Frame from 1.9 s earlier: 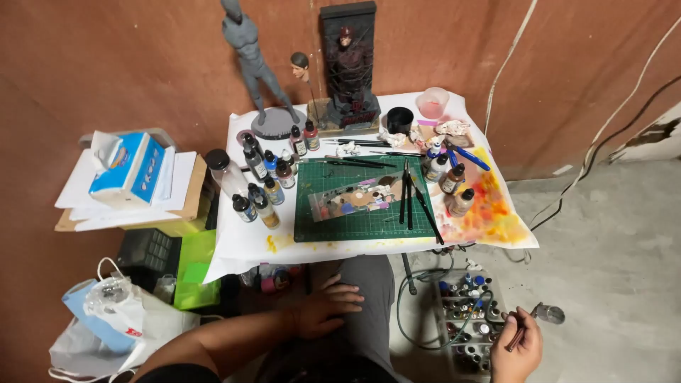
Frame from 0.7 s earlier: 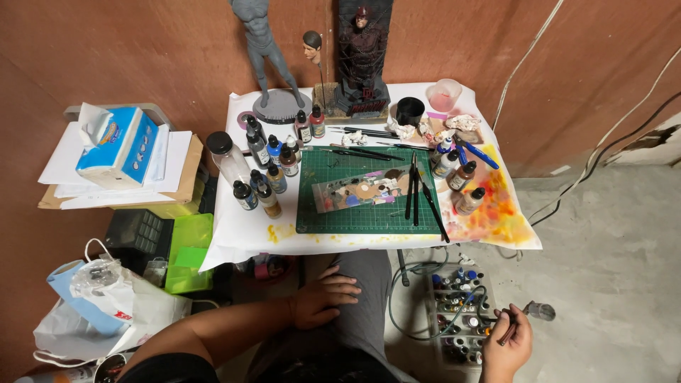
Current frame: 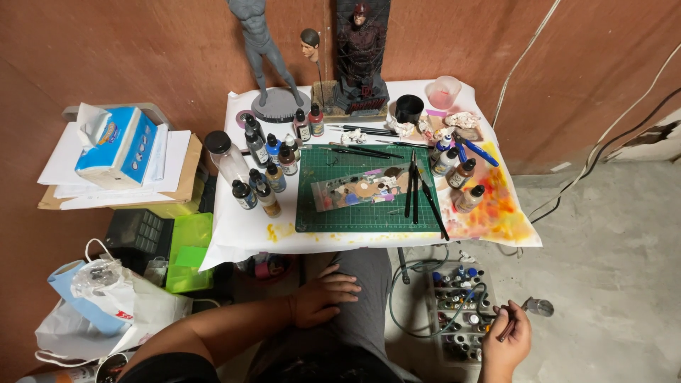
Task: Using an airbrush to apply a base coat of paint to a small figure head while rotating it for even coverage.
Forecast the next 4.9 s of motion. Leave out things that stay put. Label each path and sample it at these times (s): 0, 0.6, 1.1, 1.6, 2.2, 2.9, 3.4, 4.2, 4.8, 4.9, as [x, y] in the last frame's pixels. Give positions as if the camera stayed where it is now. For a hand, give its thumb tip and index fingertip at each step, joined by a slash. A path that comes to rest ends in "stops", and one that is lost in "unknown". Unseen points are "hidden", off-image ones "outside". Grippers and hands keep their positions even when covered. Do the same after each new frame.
small figure head on a stick: [311, 49] [311, 49] [311, 49] [311, 49] [311, 49] [311, 49] [311, 49] [300, 45] outside [508, 11]
airbrush with paint cup and hose: [511, 321] [512, 319] [512, 320] [450, 228] [498, 284] [512, 324] [514, 319] stops
left hand: [339, 311]/[357, 301] [339, 310]/[356, 301] [339, 311]/[356, 301] [295, 301]/[310, 280] [320, 316]/[338, 301] [377, 238]/[379, 206] [305, 71]/[290, 67] [304, 63]/[307, 63] [389, 15]/[389, 23] [435, 63]/[436, 79]
right hand: [506, 311]/[510, 303] [505, 311]/[509, 303] [506, 312]/[510, 303] [444, 223]/[445, 216] [490, 277]/[487, 272] [504, 315]/[505, 311] [506, 312]/[507, 307] stops

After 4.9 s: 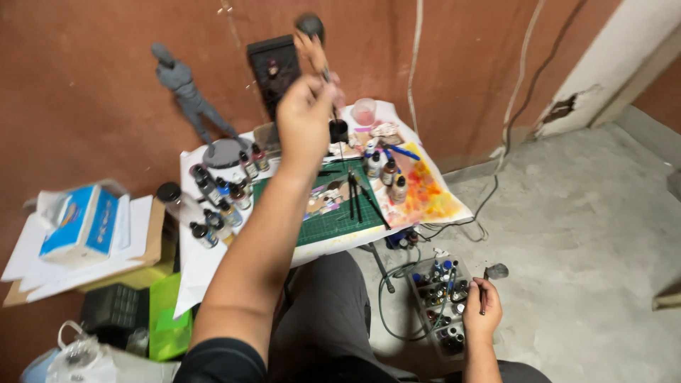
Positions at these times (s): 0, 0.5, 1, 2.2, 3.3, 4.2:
small figure head on a stick: [311, 45] [468, 211] [504, 230] [548, 264] [540, 233] [544, 237]
airbrush with paint cup and hose: [484, 289] [528, 257] [572, 253] [572, 272] [573, 291] [563, 281]
left hand: [332, 87]/[335, 99] [457, 240]/[462, 239] [487, 254]/[491, 254] [521, 277]/[524, 274] [516, 254]/[520, 258] [520, 259]/[523, 263]
right hand: [475, 284]/[474, 281] [516, 251]/[517, 248] [559, 246]/[560, 242] [560, 274]/[560, 265] [570, 285]/[581, 283] [561, 277]/[567, 275]

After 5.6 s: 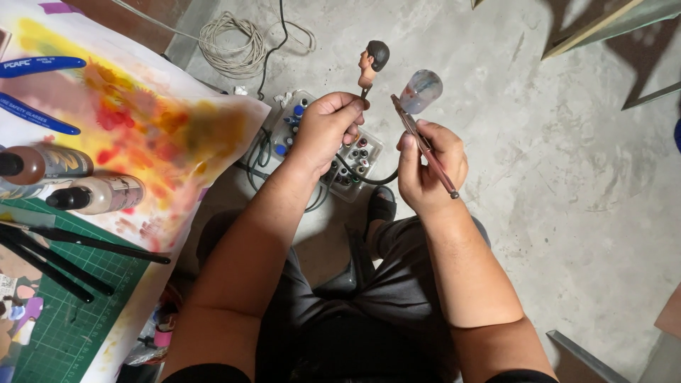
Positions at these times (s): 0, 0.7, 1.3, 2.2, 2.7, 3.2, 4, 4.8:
small figure head on a stick: [370, 66] [369, 64] [369, 64] [371, 66] [365, 57] [415, 123] [417, 149] [414, 150]
airbrush with paint cup and hose: [420, 140] [423, 139] [425, 138] [427, 135] [427, 123] [399, 88] [366, 106] [363, 107]
left hand: [359, 104]/[365, 105] [356, 102]/[363, 103] [355, 102]/[363, 102] [357, 104]/[363, 107] [353, 100]/[365, 107] [403, 162]/[399, 156] [403, 150]/[397, 151] [396, 156]/[392, 147]
right hand: [413, 135]/[420, 127] [415, 134]/[424, 127] [419, 131]/[427, 125] [421, 129]/[429, 122] [418, 118]/[414, 106] [391, 120]/[381, 101] [366, 140]/[358, 121] [371, 145]/[357, 126]

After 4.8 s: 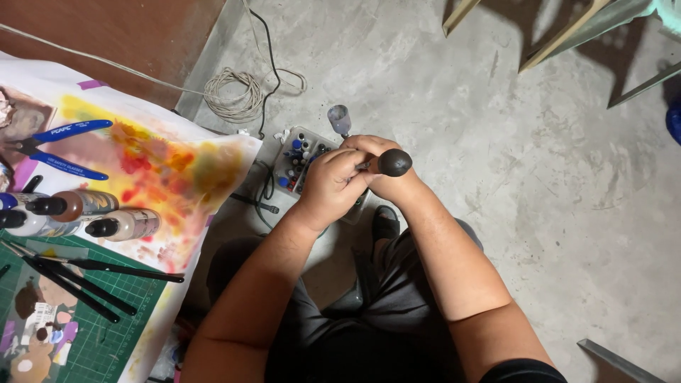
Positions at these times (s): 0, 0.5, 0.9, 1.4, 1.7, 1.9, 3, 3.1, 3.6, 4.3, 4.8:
small figure head on a stick: [390, 164] [389, 165] [392, 166] [384, 142] [343, 104] [337, 102] [345, 105] stops
airbrush with paint cup and hose: [345, 133] [344, 135] [342, 134] [364, 118] [442, 130] [436, 149] [394, 157] stops
left hand: [376, 170]/[371, 163] [378, 173]/[374, 163] [375, 165]/[375, 160] [361, 160]/[365, 149] [324, 130]/[332, 128] [321, 125]/[327, 125] [331, 129]/[337, 129] [330, 128]/[336, 128] [330, 128]/[337, 129] [330, 128]/[334, 140] [331, 128]/[334, 140]
right hand: [356, 165]/[341, 150] [357, 167]/[342, 150] [360, 168]/[341, 150] [366, 142]/[362, 120] [431, 128]/[443, 111] [427, 146]/[439, 130] [386, 154]/[391, 146] [391, 153]/[396, 144] [390, 153]/[394, 145] [385, 157]/[397, 147] [385, 157]/[396, 146]

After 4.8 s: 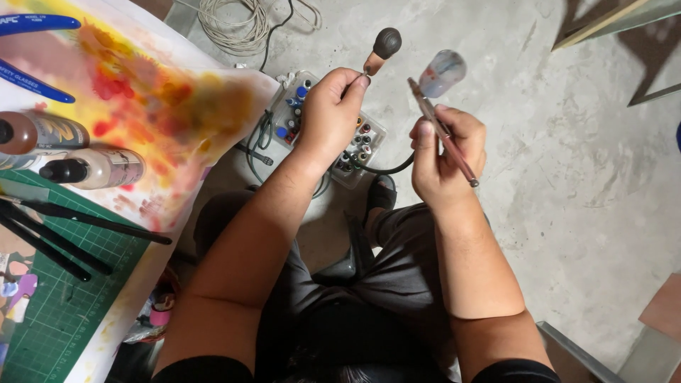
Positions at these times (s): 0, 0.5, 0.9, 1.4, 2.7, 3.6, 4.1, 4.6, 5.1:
left hand: [361, 80]/[362, 96] [357, 82]/[358, 93] [354, 80]/[358, 84] stops

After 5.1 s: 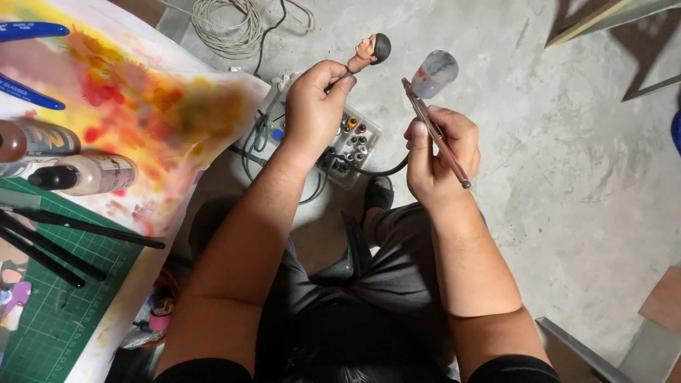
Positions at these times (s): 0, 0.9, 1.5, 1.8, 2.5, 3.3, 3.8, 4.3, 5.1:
airbrush with paint cup and hose: [431, 127] [432, 129] [425, 130] [423, 129] [429, 127] [425, 129] [429, 129] [429, 128] [429, 148]
left hand: [348, 82]/[346, 84] [346, 79]/[347, 78] [342, 78]/[343, 77] [343, 79]/[344, 78] [342, 78]/[343, 78] [346, 83]/[348, 81] [346, 83]/[349, 81] [346, 82]/[347, 79] [352, 82]/[357, 77]
right hand: [421, 126]/[436, 117] [422, 127]/[435, 116] [416, 129]/[429, 117] [414, 129]/[427, 118] [418, 126]/[431, 115] [416, 128]/[428, 117] [419, 128]/[434, 117] [419, 125]/[429, 113] [419, 145]/[435, 132]

